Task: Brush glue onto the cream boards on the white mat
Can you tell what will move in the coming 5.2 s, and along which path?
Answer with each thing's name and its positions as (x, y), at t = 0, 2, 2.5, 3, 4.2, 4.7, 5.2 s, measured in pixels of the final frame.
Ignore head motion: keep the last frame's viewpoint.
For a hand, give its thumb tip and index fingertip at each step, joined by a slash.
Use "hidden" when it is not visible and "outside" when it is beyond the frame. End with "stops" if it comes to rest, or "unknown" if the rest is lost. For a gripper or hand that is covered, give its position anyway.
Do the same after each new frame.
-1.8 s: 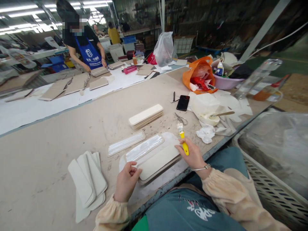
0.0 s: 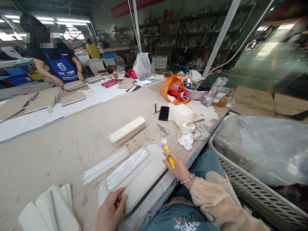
yellow-handled glue brush: (169, 155) (168, 130) (161, 128) (147, 113) (169, 155) (178, 156) (172, 162)
cream rounded sheet: (145, 180) (145, 169) (140, 165) (126, 134) (127, 129) stops
stack of tan rounded boards: (148, 186) (148, 186) (148, 186) (148, 186) (142, 179) (141, 186) (146, 188)
left hand: (126, 195)/(124, 191) (133, 191)/(138, 179) (128, 183)/(132, 175) (112, 141)/(113, 143) (132, 214)/(119, 189) (130, 210)/(125, 194) (131, 212)/(129, 196)
right hand: (166, 161)/(166, 160) (160, 138)/(167, 132) (154, 135)/(160, 129) (142, 118)/(144, 116) (170, 157)/(166, 153) (176, 162)/(175, 158) (169, 173)/(171, 169)

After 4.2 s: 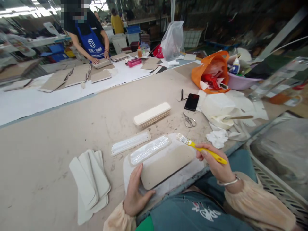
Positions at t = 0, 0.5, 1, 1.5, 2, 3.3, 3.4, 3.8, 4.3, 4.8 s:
yellow-handled glue brush: (201, 149) (208, 153) (199, 156) (200, 160) (207, 160) (201, 155) (201, 155) (201, 154) (196, 153) (205, 157)
stack of tan rounded boards: (167, 166) (166, 169) (168, 170) (167, 173) (170, 169) (173, 168) (173, 168) (173, 168) (172, 168) (153, 187)
left hand: (152, 191)/(142, 167) (151, 187)/(149, 173) (151, 188)/(152, 176) (152, 192)/(153, 176) (157, 186)/(157, 168) (158, 182)/(159, 166) (159, 182)/(159, 166) (158, 182)/(159, 166) (165, 183)/(160, 164) (157, 189)/(162, 178)
right hand: (203, 152)/(197, 147) (205, 158)/(204, 153) (194, 166)/(196, 163) (196, 171)/(197, 168) (199, 169)/(204, 166) (199, 164)/(198, 161) (199, 164)/(200, 163) (198, 164)/(200, 163) (188, 164)/(195, 160) (195, 177)/(203, 168)

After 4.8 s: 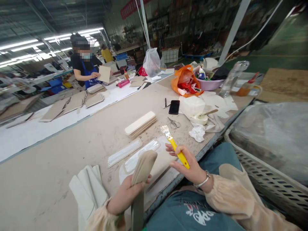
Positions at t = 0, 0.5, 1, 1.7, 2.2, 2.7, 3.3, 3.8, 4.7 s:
yellow-handled glue brush: (176, 148) (176, 153) (179, 145) (173, 146) (175, 147) (177, 147) (177, 143) (167, 139) (158, 164)
stack of tan rounded boards: (141, 183) (155, 190) (159, 168) (161, 165) (160, 167) (159, 164) (161, 167) (156, 167) (159, 171)
left hand: (144, 184)/(150, 175) (152, 198)/(160, 192) (141, 174)/(143, 170) (153, 187)/(144, 166) (150, 184)/(145, 167) (144, 182)/(148, 173) (144, 183)/(143, 182) (146, 186)/(136, 172) (148, 190)/(133, 173)
right hand: (170, 165)/(175, 157) (171, 165)/(178, 159) (174, 153)/(178, 151) (174, 165)/(175, 154) (175, 161)/(176, 155) (176, 159)/(178, 156) (174, 152)/(180, 149) (165, 147)/(167, 144) (161, 160)/(159, 163)

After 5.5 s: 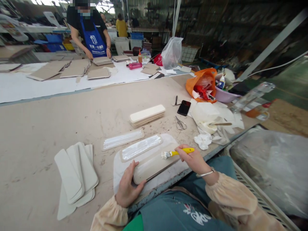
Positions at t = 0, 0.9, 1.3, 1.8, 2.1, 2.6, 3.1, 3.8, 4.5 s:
yellow-handled glue brush: (177, 153) (135, 145) (142, 143) (156, 139) (146, 152) (147, 148) (133, 151) (150, 139) (152, 144)
left hand: (143, 179)/(134, 161) (125, 163)/(118, 147) stops
right hand: (177, 149)/(177, 154) (135, 143)/(135, 146) (141, 141)/(142, 143) (155, 140)/(154, 140) (144, 153)/(144, 152) (147, 148)/(147, 147) (131, 153)/(130, 152) (150, 137)/(150, 140) (151, 144)/(150, 144)

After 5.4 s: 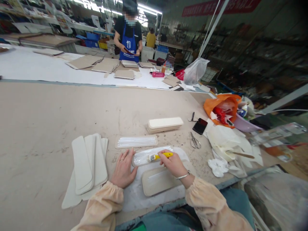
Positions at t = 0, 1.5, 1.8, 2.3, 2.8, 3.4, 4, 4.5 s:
yellow-handled glue brush: (160, 156) (205, 171) (210, 172) (168, 184) (194, 180) (212, 174) (207, 169) (166, 179)
left hand: (134, 166)/(133, 149) (149, 191)/(148, 169) (149, 191)/(148, 171) (150, 193)/(148, 171) (151, 191)/(149, 169) (149, 191)/(148, 169) (150, 192)/(149, 171) (151, 193)/(149, 171)
right hand: (159, 154)/(158, 156) (206, 168)/(204, 175) (209, 168)/(208, 175) (171, 180)/(169, 186) (194, 177)/(193, 181) (213, 171)/(208, 173) (205, 165)/(205, 175) (168, 174)/(167, 180)

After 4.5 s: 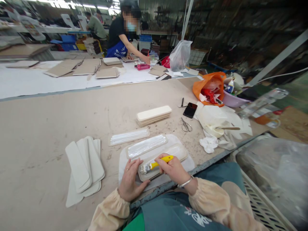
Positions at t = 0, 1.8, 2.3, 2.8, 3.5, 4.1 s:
yellow-handled glue brush: (156, 164) hidden (213, 151) (206, 150) (201, 156) (189, 143)
cream rounded sheet: (77, 164) (77, 164) (74, 162) (131, 165) (181, 187) (163, 161)
left hand: (147, 179)/(141, 160) (118, 173)/(111, 160) (83, 176)/(78, 175) (128, 181)/(129, 174) (157, 190)/(158, 196) (145, 169)/(138, 162)

